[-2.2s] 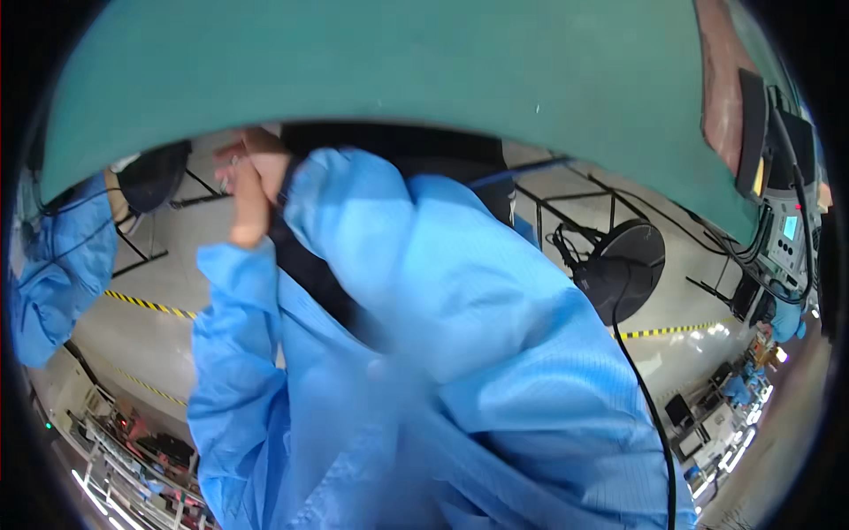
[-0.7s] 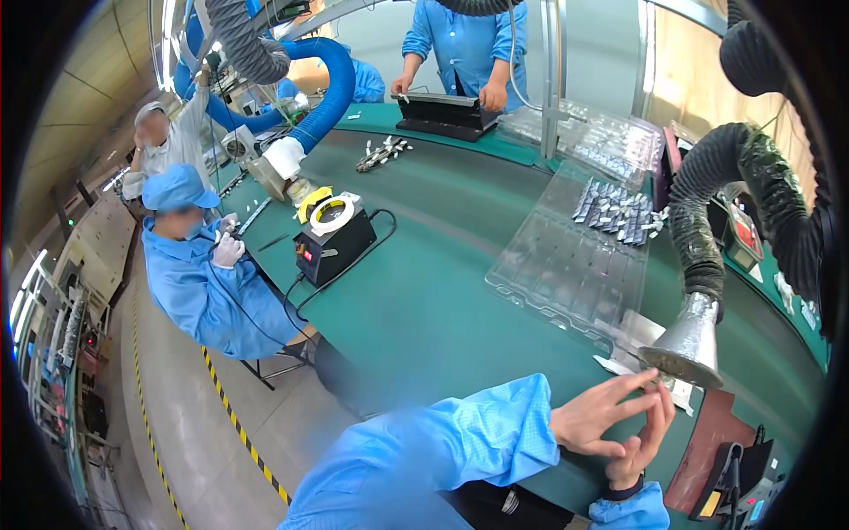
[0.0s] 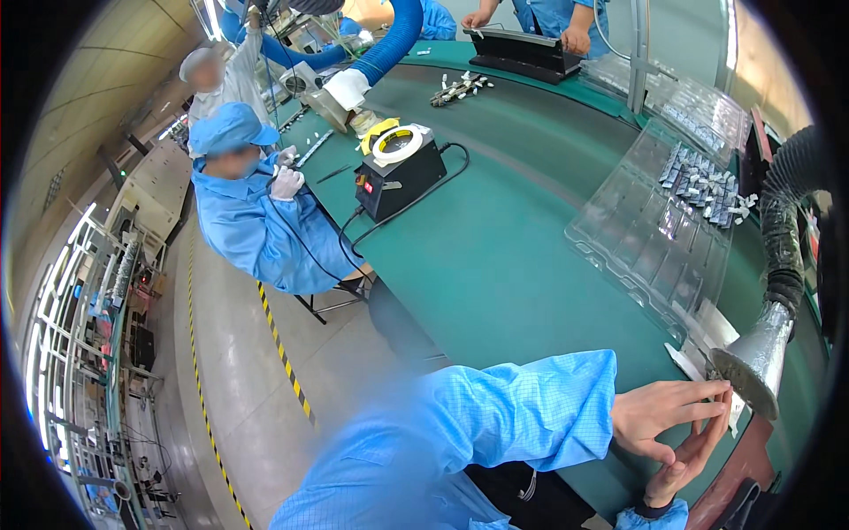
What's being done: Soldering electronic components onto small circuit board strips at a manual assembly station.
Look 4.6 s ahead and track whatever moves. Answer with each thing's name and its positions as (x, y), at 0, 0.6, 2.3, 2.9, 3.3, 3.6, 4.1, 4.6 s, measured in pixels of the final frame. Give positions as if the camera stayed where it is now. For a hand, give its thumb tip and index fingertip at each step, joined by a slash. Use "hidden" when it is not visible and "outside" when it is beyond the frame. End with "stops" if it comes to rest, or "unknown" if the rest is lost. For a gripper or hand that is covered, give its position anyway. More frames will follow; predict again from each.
left hand: (660, 475)/(720, 406) (666, 465)/(719, 396) (670, 461)/(714, 401) (674, 458)/(713, 402) stops

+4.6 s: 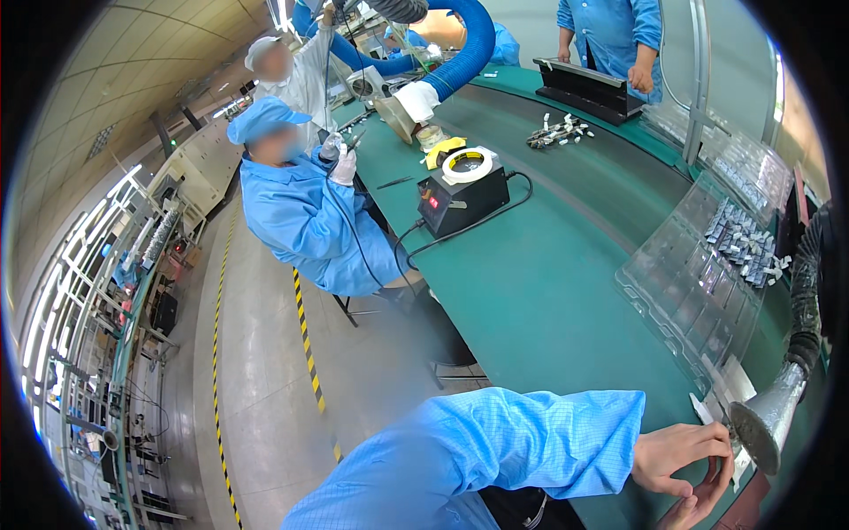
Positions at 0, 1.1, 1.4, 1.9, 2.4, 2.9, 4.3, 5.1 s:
bunch of wired circuit board strips: (558, 132) (558, 132) (558, 132) (558, 132) (558, 132) (558, 132) (651, 396) (659, 481)
left hand: (684, 499)/(723, 453) (682, 501)/(723, 452) (682, 500)/(723, 451) (684, 494)/(724, 449) (697, 468)/(712, 445) (597, 166)/(572, 141) (605, 415)/(613, 369) (635, 428)/(645, 415)

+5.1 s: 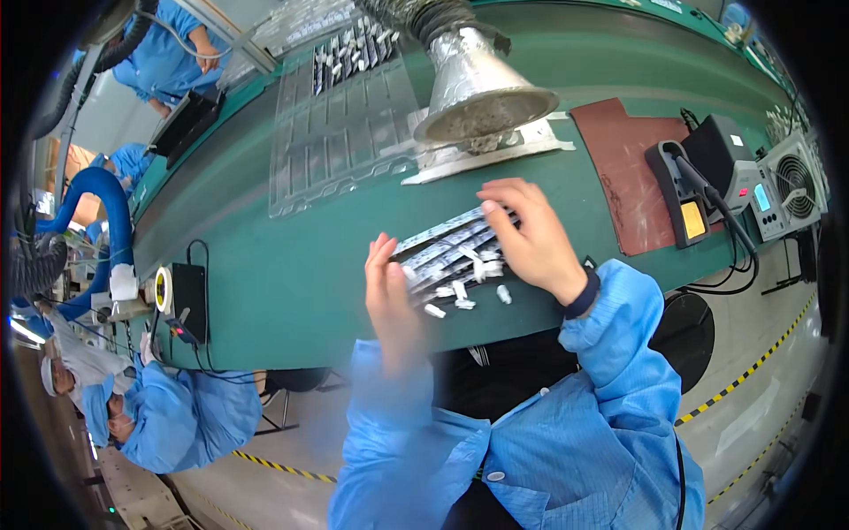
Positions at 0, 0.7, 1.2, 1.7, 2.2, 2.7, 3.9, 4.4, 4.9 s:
black soldering iron: (710, 193) (710, 193) (704, 188) (724, 195) (522, 210) (505, 208) (500, 206) (507, 204) hidden
bunch of wired circuit board strips: (454, 257) (497, 280) stops
white circuit board strip: (447, 227) (490, 238) (485, 203) (479, 197) (478, 199) hidden hidden hidden (477, 199)
left hand: (384, 264)/(389, 243) (444, 262)/(439, 235) (460, 230)/(455, 214) (459, 226)/(460, 198) (459, 229)/(463, 197) unknown
right hand: (491, 209)/(488, 197) (639, 223)/(649, 201) (724, 208)/(725, 198) (776, 196)/(761, 199) (561, 206)/(556, 213) (514, 196)/(529, 208) (506, 194)/(521, 204) (514, 189)/(527, 201) unknown

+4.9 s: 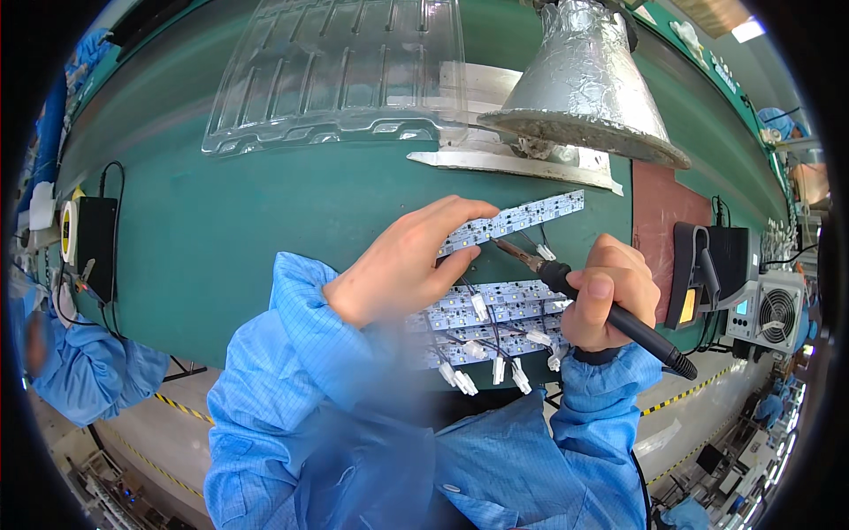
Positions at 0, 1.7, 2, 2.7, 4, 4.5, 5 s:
white circuit board strip: (509, 221) hidden (510, 219) (512, 218) (483, 217) (480, 217) (492, 227)

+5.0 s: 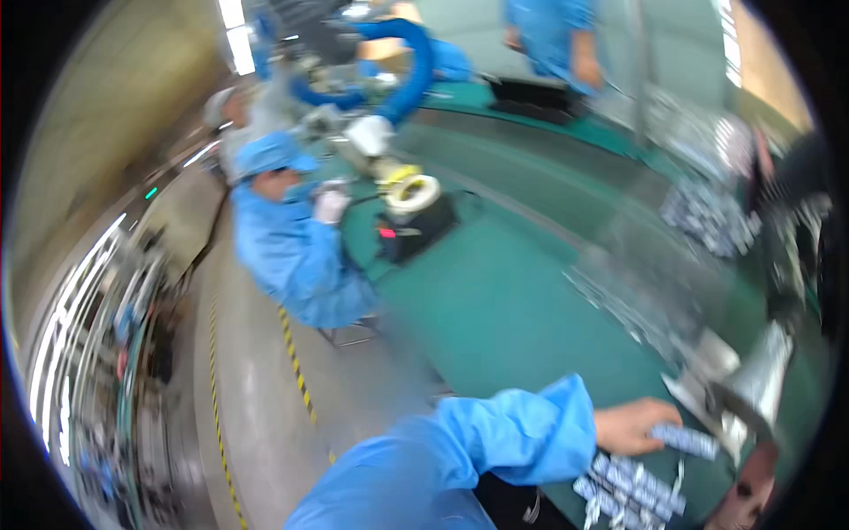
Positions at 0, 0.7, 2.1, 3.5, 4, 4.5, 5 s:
black soldering iron: hidden (738, 492) (738, 482) (744, 485) (756, 481) (765, 478) (754, 489)
white circuit board strip: (669, 435) (667, 433) hidden (665, 426) (639, 411) (594, 369) (594, 369)

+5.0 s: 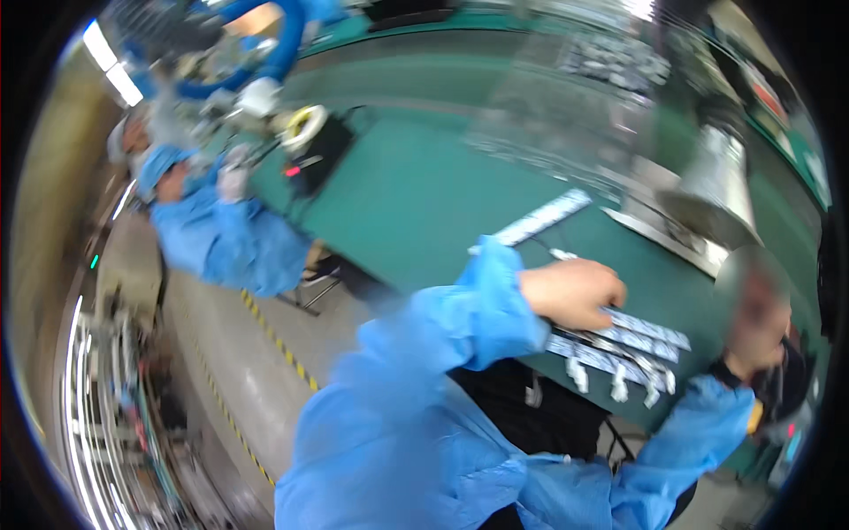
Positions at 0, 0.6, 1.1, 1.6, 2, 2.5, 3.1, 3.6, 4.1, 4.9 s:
black soldering iron: (761, 330) (744, 346) (687, 327) (681, 323) (682, 322) (682, 322) (745, 333) (746, 338) (726, 329) (718, 323)
white circuit board strip: (631, 325) (650, 278) (651, 277) hidden hidden hidden (640, 277) (635, 277) (643, 273) hidden
left hand: (604, 322)/(611, 305) (623, 283)/(634, 267) (621, 286)/(641, 264) unknown
right hand: (781, 306)/(768, 304) (772, 343)/(746, 349) (698, 312)/(687, 324) (680, 302)/(679, 313) (680, 301)/(679, 314) (685, 303)/(679, 314) (754, 307)/(770, 326) (756, 314)/(765, 321) (749, 315)/(730, 327) (735, 302)/(717, 319)

